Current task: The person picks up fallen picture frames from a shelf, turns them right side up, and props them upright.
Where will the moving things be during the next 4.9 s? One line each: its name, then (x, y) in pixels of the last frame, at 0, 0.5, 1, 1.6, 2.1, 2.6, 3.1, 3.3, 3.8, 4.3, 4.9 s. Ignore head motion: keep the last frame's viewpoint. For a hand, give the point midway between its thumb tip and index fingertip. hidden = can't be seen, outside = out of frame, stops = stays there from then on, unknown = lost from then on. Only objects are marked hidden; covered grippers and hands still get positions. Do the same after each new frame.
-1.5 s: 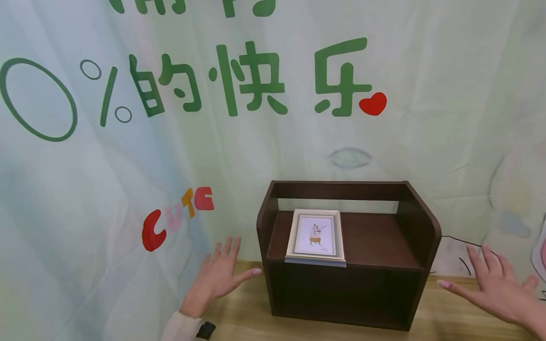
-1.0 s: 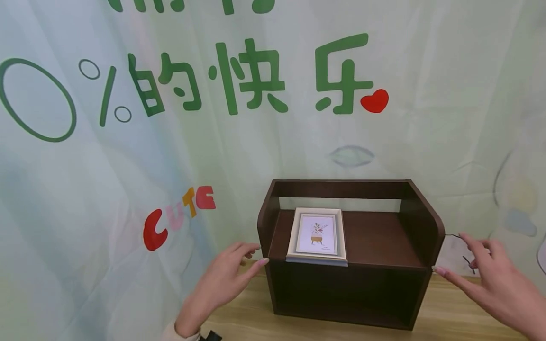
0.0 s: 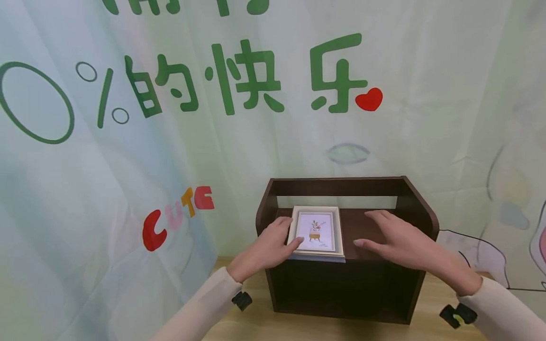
cream picture frame with plant print: (315, 232) (315, 232) (315, 232) (315, 232) (315, 230) (318, 226) (319, 216) (320, 214) (316, 207) stops
left hand: (290, 228) (293, 230) (286, 222) (287, 234) (283, 225) (284, 215) (284, 207) stops
right hand: (349, 226) (328, 222) (319, 222) (321, 222) (322, 221) (329, 211) (335, 200) (336, 197) (330, 194) (330, 195) (330, 205)

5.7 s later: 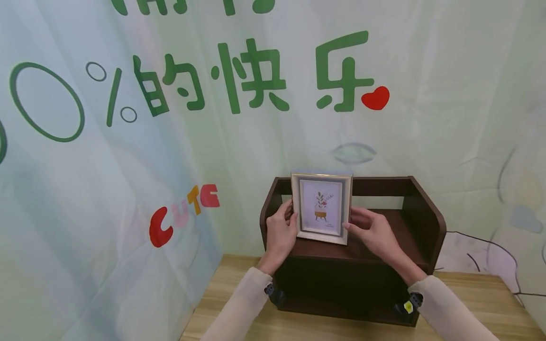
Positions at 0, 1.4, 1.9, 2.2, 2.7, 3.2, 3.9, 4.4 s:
left hand: (286, 204) (297, 195) (303, 196) (302, 196) (290, 181) (304, 193) (301, 194) (321, 195)
right hand: (334, 215) (315, 232) (303, 237) (302, 237) (302, 236) (303, 233) (316, 218) (335, 220)

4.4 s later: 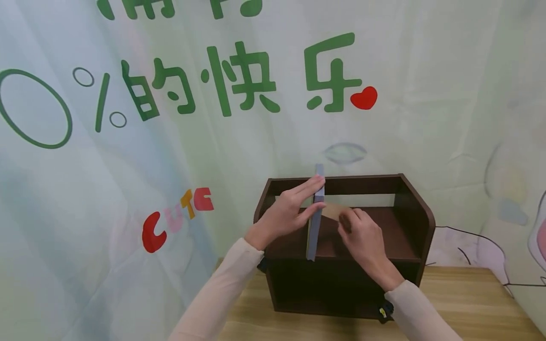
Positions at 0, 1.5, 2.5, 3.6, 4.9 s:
cream picture frame with plant print: (317, 210) (331, 212) (333, 212) (339, 212) (334, 209)
left hand: (313, 195) (322, 183) (320, 191) (304, 196) (298, 205)
right hand: (328, 219) (324, 240) (317, 233) (352, 223) (352, 210)

